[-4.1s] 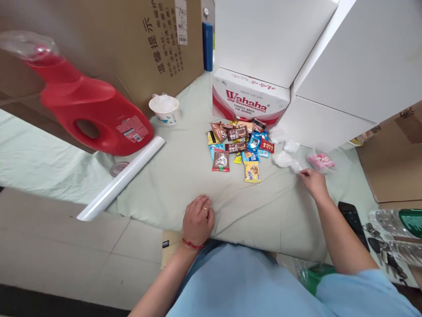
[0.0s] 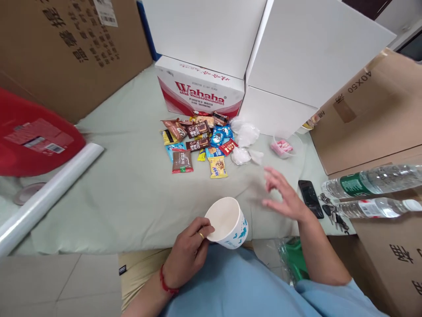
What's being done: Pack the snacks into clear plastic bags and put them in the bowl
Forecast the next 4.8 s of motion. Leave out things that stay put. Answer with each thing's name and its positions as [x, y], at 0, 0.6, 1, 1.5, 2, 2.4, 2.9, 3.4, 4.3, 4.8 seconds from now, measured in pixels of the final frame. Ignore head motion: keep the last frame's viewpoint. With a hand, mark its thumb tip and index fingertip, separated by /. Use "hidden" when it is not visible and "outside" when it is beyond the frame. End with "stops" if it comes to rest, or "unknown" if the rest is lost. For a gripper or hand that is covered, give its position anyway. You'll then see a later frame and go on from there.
white and blue paper cup: [226, 224] [311, 188] [332, 104] hidden hidden hidden hidden hidden hidden hidden
clear plastic wrap piece: [256, 157] [260, 153] [258, 172] [248, 186] [213, 202] [177, 226] [187, 206] [203, 195] [200, 206] [200, 203]
left hand: [205, 233]/[218, 232] [257, 177]/[265, 166] [249, 186]/[250, 185] [240, 185]/[241, 186] [206, 204]/[203, 210] [168, 210]/[177, 210] [186, 206]/[188, 209] [170, 201]/[176, 206] [160, 198]/[158, 203] [202, 210]/[200, 203]
right hand: [263, 199]/[262, 175] [325, 197]/[320, 196] [337, 108]/[348, 100] [287, 186]/[284, 186] [226, 192]/[227, 189] [192, 205]/[193, 204] [193, 204]/[199, 200] [222, 187]/[226, 188] [238, 184]/[242, 186] [232, 182]/[236, 185]

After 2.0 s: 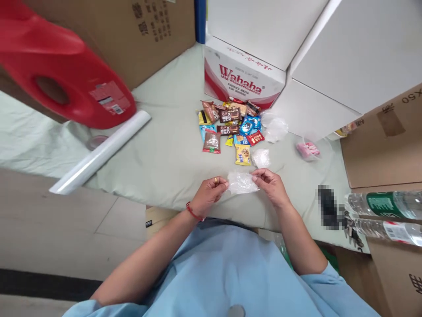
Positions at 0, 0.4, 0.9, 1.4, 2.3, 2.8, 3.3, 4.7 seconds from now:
clear plastic wrap piece: [242, 182] [210, 194] [218, 181] [233, 174] [229, 183] [231, 181] [235, 183] [222, 195]
left hand: [232, 183]/[227, 188] [200, 180]/[205, 183] [214, 181]/[213, 185] [202, 173]/[204, 180] [195, 168]/[190, 173] [229, 187]/[228, 181] [217, 170]/[217, 174] [201, 194]/[207, 179]
right hand: [251, 177]/[251, 175] [222, 181]/[221, 180] [220, 181]/[224, 180] [249, 172]/[250, 175] [263, 173]/[264, 177] [258, 170]/[259, 174] [262, 177]/[255, 186] [246, 185]/[249, 184]

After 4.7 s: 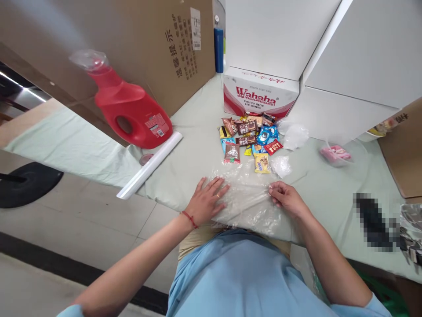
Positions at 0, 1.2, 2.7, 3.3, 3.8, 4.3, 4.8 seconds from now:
dark brown snack bars: [247, 133] [245, 127] [238, 194] [240, 195] [236, 196] [242, 189] [235, 191]
left hand: [225, 200]/[230, 186] [224, 202]/[226, 186] [223, 200]/[226, 185] [223, 200]/[226, 185] [223, 200]/[224, 180] [225, 200]/[223, 179] [222, 200]/[220, 177]
right hand: [268, 191]/[271, 190] [247, 129]/[248, 121] [241, 194]/[237, 184] [246, 200]/[241, 184] [240, 203]/[234, 190] [246, 195]/[240, 181] [239, 198]/[233, 182]

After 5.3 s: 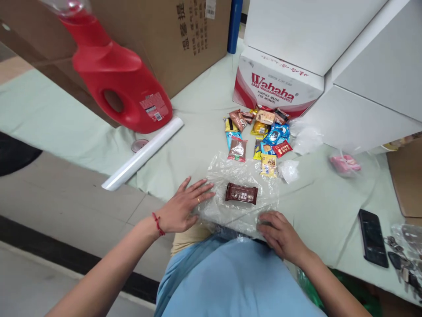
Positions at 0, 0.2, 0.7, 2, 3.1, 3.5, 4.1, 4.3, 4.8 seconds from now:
clear plastic wrap piece: [241, 195] [242, 192] [245, 184] [240, 191] [241, 190] [232, 184] [240, 185] [252, 195] [327, 174]
dark brown snack bars: [241, 194] [241, 194] [241, 194] [239, 190] [243, 190] [233, 183] [244, 187] [251, 195] [327, 174]
left hand: [197, 213]/[216, 193] [205, 210]/[214, 202] [172, 165]/[175, 160] [207, 171]/[208, 170] [244, 209]/[246, 189] [226, 221]/[239, 204] [214, 195]/[216, 186] [237, 191]/[237, 183] [236, 192]/[232, 184]
right hand: [264, 234]/[256, 229] [271, 217]/[265, 218] [291, 182]/[284, 180] [243, 204]/[227, 196] [248, 186]/[249, 189] [223, 188]/[226, 186] [239, 189]/[238, 185] [257, 189]/[253, 188] [335, 177]/[332, 166]

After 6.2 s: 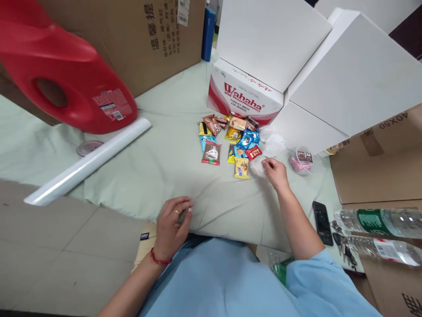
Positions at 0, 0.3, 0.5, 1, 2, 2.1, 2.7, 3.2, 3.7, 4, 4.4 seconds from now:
clear plastic wrap piece: [258, 166] [256, 182] [228, 203] [203, 199] [209, 190] [215, 191] [212, 197] [227, 190] [226, 195] [227, 197] [223, 194]
left hand: [189, 208]/[194, 205] [222, 205]/[216, 188] [241, 212]/[234, 190] [189, 191]/[204, 181] [201, 198]/[193, 201] [205, 199]/[200, 201] [206, 200]/[197, 205] [189, 198]/[183, 206] [220, 195]/[213, 199] [221, 200]/[212, 201] [200, 191]/[197, 196]
right hand: [261, 160]/[261, 165] [262, 177]/[262, 180] [234, 197]/[234, 202] [278, 175]/[281, 166] [273, 182]/[274, 177] [275, 180]/[281, 170] [238, 194]/[238, 189] [238, 187]/[240, 188] [243, 190]/[245, 191] [240, 196]/[242, 186] [252, 183]/[251, 185]

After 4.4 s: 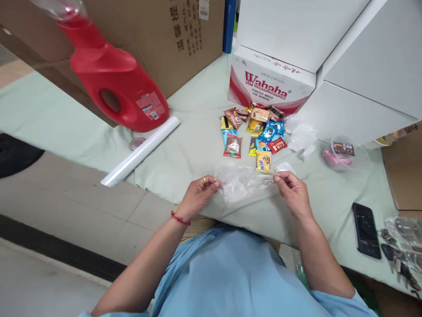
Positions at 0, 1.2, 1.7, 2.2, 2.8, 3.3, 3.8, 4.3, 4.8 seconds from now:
clear plastic wrap piece: [244, 187] [241, 174] [241, 172] [249, 186] [240, 191] [240, 191] [233, 182] [272, 198] [275, 198]
left hand: [221, 182]/[219, 187] [222, 181]/[220, 177] [205, 175]/[196, 176] unknown
right hand: [275, 177]/[274, 179] [265, 174]/[264, 165] [256, 170]/[248, 169] [233, 219]/[214, 209] [239, 227]/[218, 216] [259, 193]/[250, 187] [252, 187]/[250, 175] [256, 188]/[258, 172] unknown

